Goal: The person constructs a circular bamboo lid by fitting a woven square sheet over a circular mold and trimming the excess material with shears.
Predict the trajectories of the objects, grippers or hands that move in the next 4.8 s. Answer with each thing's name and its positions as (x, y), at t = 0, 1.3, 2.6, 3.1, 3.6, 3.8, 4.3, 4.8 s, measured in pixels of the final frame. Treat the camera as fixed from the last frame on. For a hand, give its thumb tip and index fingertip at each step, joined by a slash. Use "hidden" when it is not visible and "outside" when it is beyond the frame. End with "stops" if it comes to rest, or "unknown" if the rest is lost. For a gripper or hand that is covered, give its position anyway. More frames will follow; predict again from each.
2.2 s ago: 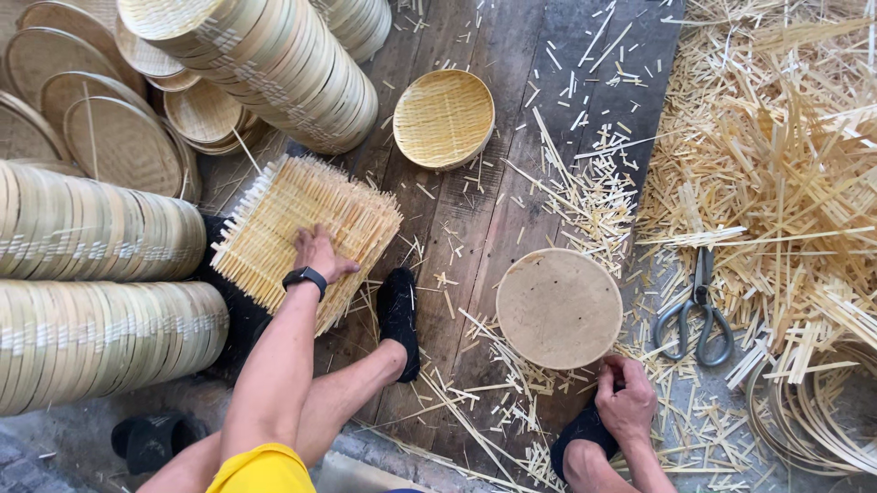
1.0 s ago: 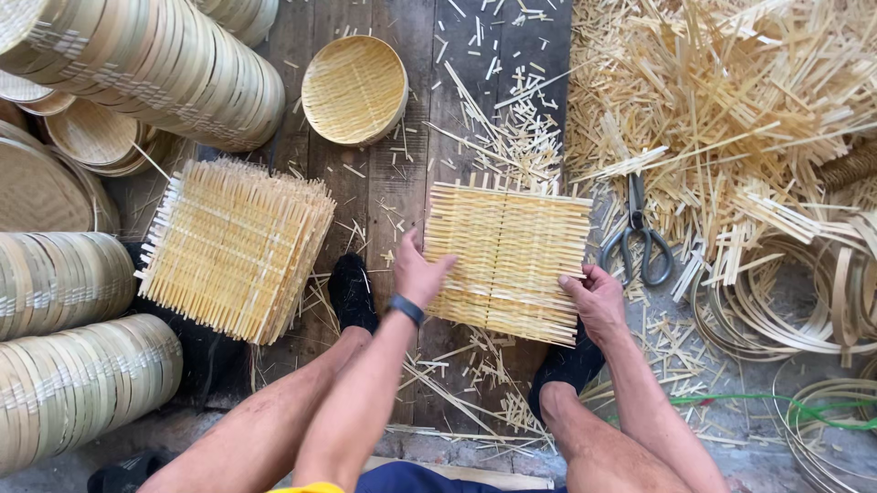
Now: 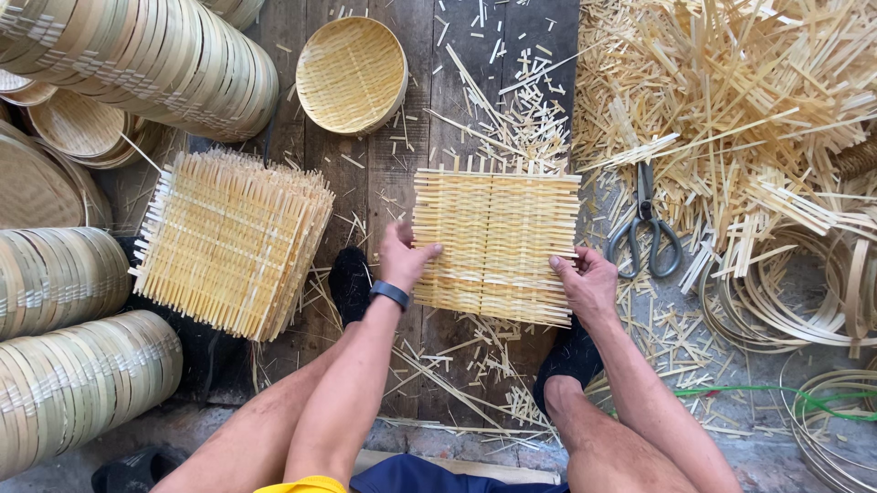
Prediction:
square woven bamboo sheet: (495, 246) (501, 228) (512, 224) (512, 226) (510, 224) (508, 222) (507, 236) (507, 236)
single bamboo strip hoop: hidden hidden hidden hidden outside outside outside (581, 344)
left hand: (438, 246)/(406, 224) (491, 302)/(518, 253) (500, 296)/(525, 245) (500, 300)/(526, 248) (496, 300)/(523, 248) (496, 300)/(521, 245) (543, 258)/(536, 210) (493, 246)/(517, 257)
right hand: (553, 259)/(560, 249) (805, 254)/(826, 252) outside outside outside outside outside (593, 303)/(611, 253)

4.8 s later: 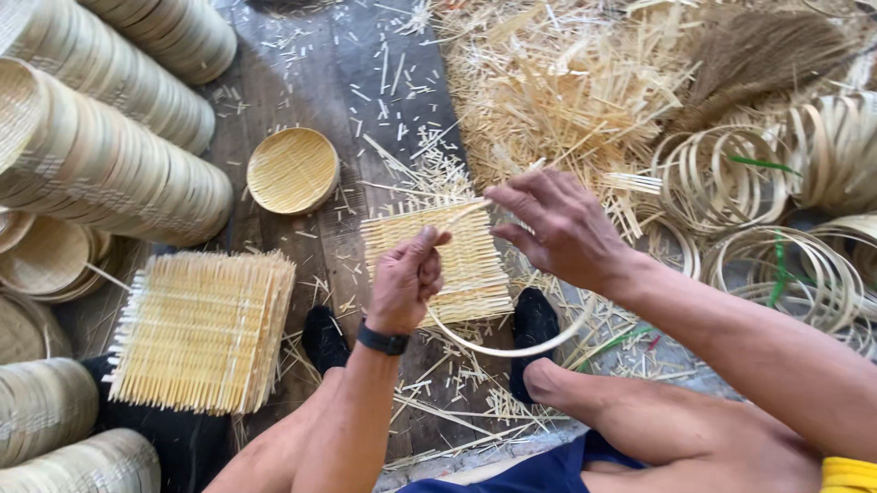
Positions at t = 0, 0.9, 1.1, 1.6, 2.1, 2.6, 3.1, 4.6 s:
single bamboo strip hoop: (504, 274) (457, 268) (434, 242) (433, 268) (429, 259) (440, 268) (441, 276) (429, 261)
left hand: (427, 233)/(446, 241) (371, 218)/(399, 236) (337, 212)/(356, 225) (358, 216)/(360, 240) (341, 216)/(356, 236) (362, 232)/(372, 245) (357, 223)/(379, 242) (379, 267)/(376, 261)
right hand: (499, 235)/(495, 195) (472, 200)/(469, 197) (516, 173)/(490, 188) (496, 196)/(495, 230) (502, 195)/(485, 219) (492, 195)/(493, 226) (494, 197)/(502, 230) (474, 247)/(477, 236)

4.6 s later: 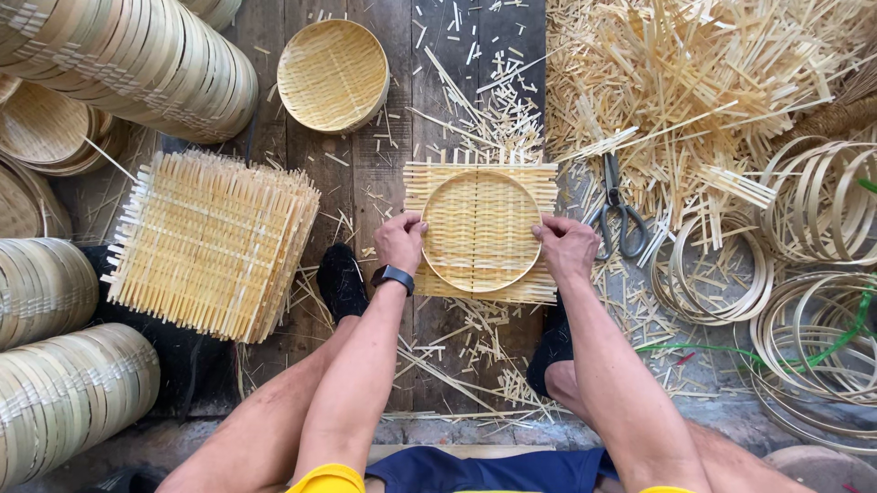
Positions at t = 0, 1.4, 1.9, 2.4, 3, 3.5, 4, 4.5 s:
left hand: (422, 222)/(420, 214) (422, 224)/(418, 221) (421, 231)/(416, 223) (482, 179)/(481, 174) (482, 180)/(481, 171) (479, 184)/(480, 173) (484, 178)/(479, 184) (486, 174)/(472, 191)
right hand: (537, 228)/(544, 215) (536, 231)/(546, 223) (527, 241)/(541, 226) (461, 293)/(450, 243) (459, 292)/(449, 243) (447, 279)/(446, 244) (492, 186)/(497, 192) (508, 186)/(512, 209)

